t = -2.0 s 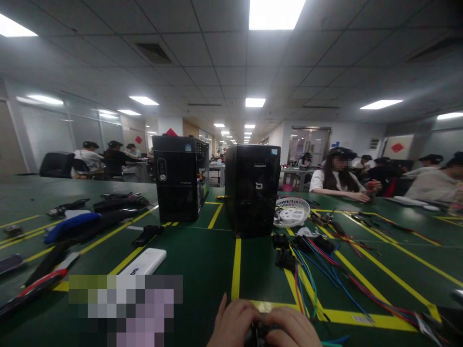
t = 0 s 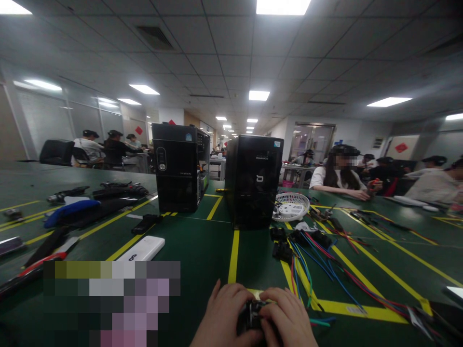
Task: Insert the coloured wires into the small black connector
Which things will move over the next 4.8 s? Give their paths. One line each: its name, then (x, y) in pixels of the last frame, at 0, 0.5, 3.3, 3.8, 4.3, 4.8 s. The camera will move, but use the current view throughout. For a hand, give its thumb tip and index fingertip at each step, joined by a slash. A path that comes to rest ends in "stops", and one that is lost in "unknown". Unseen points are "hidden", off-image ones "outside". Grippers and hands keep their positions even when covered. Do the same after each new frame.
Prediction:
small black connector with coloured wires: (253, 314) (254, 314) (255, 328) stops
left hand: (253, 336)/(259, 305) (251, 334)/(256, 306) (252, 340)/(259, 328) (252, 343)/(260, 325) outside/(260, 326) (253, 342)/(257, 325)

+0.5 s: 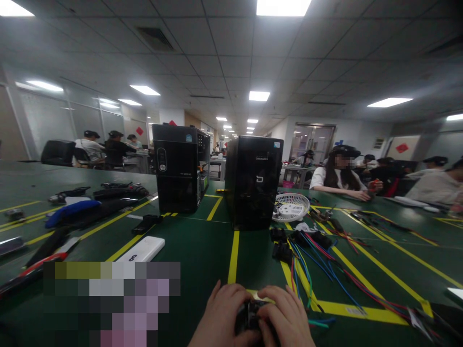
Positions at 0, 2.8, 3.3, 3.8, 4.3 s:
small black connector with coloured wires: (253, 315) (254, 329) stops
left hand: (250, 336)/(256, 307) (251, 342)/(258, 329) (252, 344)/(259, 327) outside/(259, 327) (252, 344)/(257, 327)

